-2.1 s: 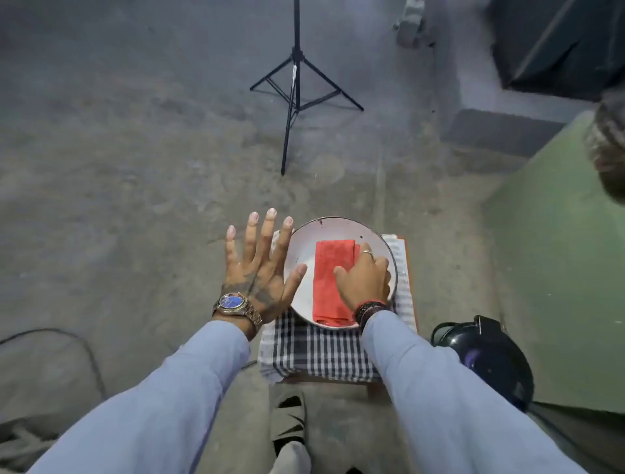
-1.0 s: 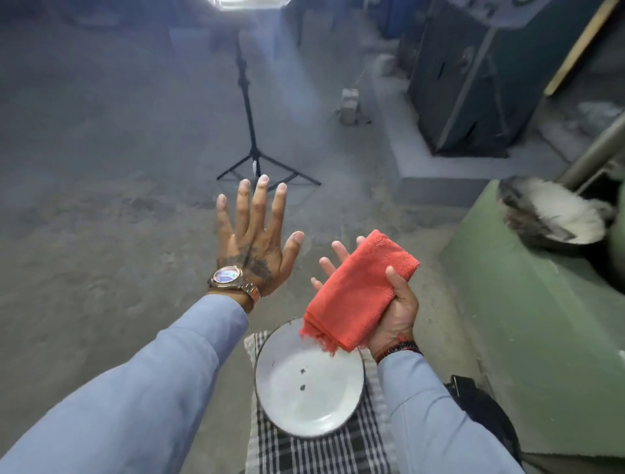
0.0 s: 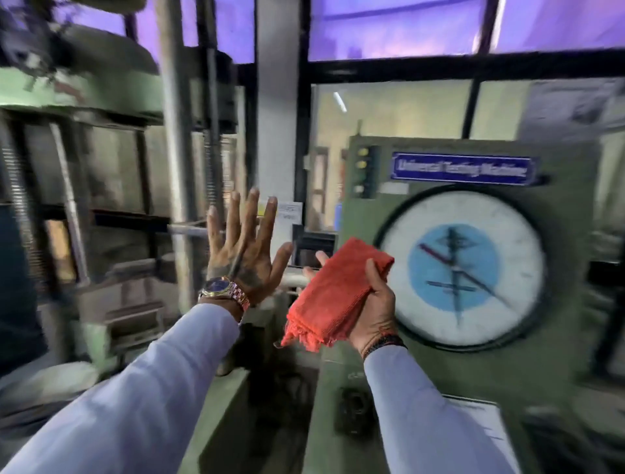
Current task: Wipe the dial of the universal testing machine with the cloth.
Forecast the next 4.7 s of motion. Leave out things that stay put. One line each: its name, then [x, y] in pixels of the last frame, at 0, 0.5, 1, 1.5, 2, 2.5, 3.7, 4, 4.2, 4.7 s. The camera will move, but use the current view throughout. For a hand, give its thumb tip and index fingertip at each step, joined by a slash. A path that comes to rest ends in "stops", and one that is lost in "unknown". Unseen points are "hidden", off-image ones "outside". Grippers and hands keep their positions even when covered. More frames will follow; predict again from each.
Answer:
red cloth: [336, 294] [482, 266] [502, 221] [481, 213] [502, 215] [491, 215] [465, 189] [438, 194] [445, 194] [474, 193]
left hand: [296, 246]/[279, 201] [434, 240]/[421, 210] [430, 238]/[415, 212] [426, 248]/[407, 220] [433, 253]/[408, 220] [438, 252]/[411, 218] [436, 252]/[409, 221] [437, 257]/[408, 226] [437, 260]/[408, 228] [440, 253]/[418, 218]
right hand: [368, 259]/[335, 255] [509, 238]/[473, 244] [473, 229]/[489, 198] [454, 214]/[458, 196] [470, 208]/[485, 191] [459, 208]/[476, 191] [442, 188]/[443, 184] [412, 205]/[408, 190] [428, 202]/[429, 182] [447, 195]/[453, 175]

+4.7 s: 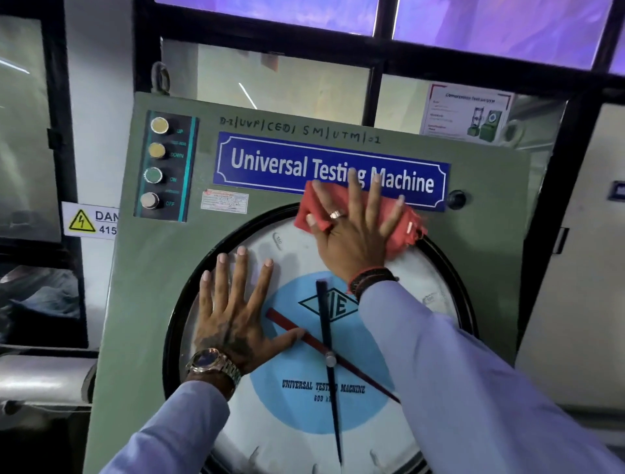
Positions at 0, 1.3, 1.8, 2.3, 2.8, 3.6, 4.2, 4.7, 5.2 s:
red cloth: [359, 217] [401, 235] [380, 255] [341, 268] [321, 257] [282, 278] [266, 292] [229, 337] [230, 331]
left hand: [301, 332]/[265, 262] [290, 345]/[249, 279] [291, 344]/[251, 279] [248, 322]/[220, 274] [236, 319]/[205, 271] [196, 336]/[166, 291] [197, 356]/[169, 299] [136, 395]/[127, 334] [134, 393]/[120, 333]
right hand: [315, 219]/[325, 182] [361, 228]/[380, 195] [364, 238]/[360, 217] [321, 252]/[322, 226] [294, 244]/[290, 229] [260, 264]/[256, 225] [246, 277]/[237, 243] [212, 325]/[200, 294] [213, 319]/[203, 295]

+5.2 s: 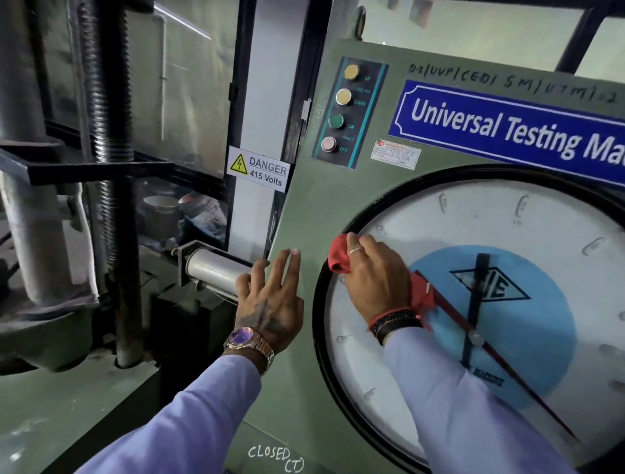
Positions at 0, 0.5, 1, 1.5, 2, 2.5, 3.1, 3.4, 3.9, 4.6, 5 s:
red cloth: [379, 278] [387, 269] [379, 283] [363, 347] [380, 424] [411, 470] outside outside outside outside outside
left hand: [294, 302]/[290, 253] [301, 296]/[299, 245] [294, 306]/[290, 254] [321, 320]/[317, 277] [317, 353]/[333, 313] [378, 385]/[397, 326] [464, 417]/[485, 341] [461, 427]/[488, 353] [467, 429]/[489, 358] [490, 425]/[536, 346] [494, 430]/[541, 340]
right hand: [365, 262]/[361, 238] [369, 256]/[366, 233] [361, 263]/[359, 246] [334, 330]/[329, 325] [358, 423]/[345, 395] [380, 462]/[374, 428] outside outside outside outside outside

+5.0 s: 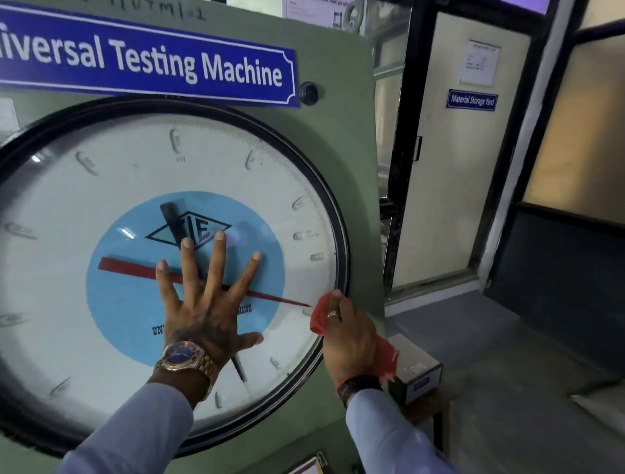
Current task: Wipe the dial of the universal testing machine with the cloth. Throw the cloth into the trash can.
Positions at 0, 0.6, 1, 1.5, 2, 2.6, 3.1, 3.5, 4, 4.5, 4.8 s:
red cloth: [352, 336] [357, 264] [342, 220] [335, 201] [289, 163] [236, 146] [233, 150] [195, 150] outside hidden hidden
left hand: [258, 349]/[251, 255] [271, 318]/[252, 227] [271, 288]/[235, 196] [248, 264]/[201, 177] [204, 265]/[149, 173] [205, 266]/[150, 173] [187, 264]/[147, 179] outside unknown
right hand: [342, 334]/[344, 301] [346, 258]/[343, 233] [327, 215]/[319, 189] [318, 193]/[309, 162] [263, 155]/[255, 121] [203, 140]/[191, 119] [214, 156]/[198, 124] [208, 88]/[195, 112] outside unknown

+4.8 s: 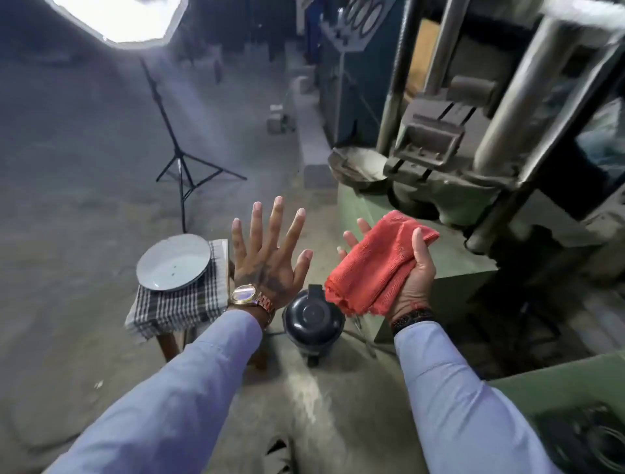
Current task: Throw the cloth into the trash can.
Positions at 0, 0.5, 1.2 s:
red cloth: [378, 264] [333, 283] [332, 286]
left hand: [306, 252]/[297, 211] [281, 272]/[275, 246] [290, 258]/[286, 236]
right hand: [405, 228]/[363, 224] [349, 255]/[328, 257] [351, 260]/[327, 266]

